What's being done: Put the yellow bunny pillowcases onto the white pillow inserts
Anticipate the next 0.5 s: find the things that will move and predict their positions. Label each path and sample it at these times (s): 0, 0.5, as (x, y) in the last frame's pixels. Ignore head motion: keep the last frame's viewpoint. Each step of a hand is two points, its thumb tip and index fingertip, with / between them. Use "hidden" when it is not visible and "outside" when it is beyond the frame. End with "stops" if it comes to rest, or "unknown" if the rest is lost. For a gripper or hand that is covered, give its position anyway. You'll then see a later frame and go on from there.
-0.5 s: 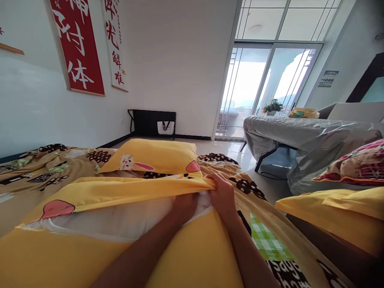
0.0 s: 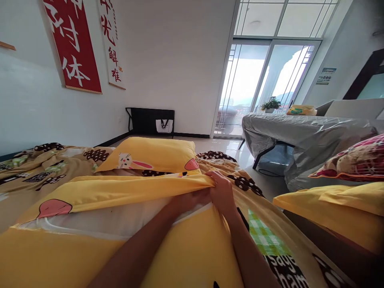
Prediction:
left hand: (206, 190)/(208, 181) (207, 195)/(214, 193)

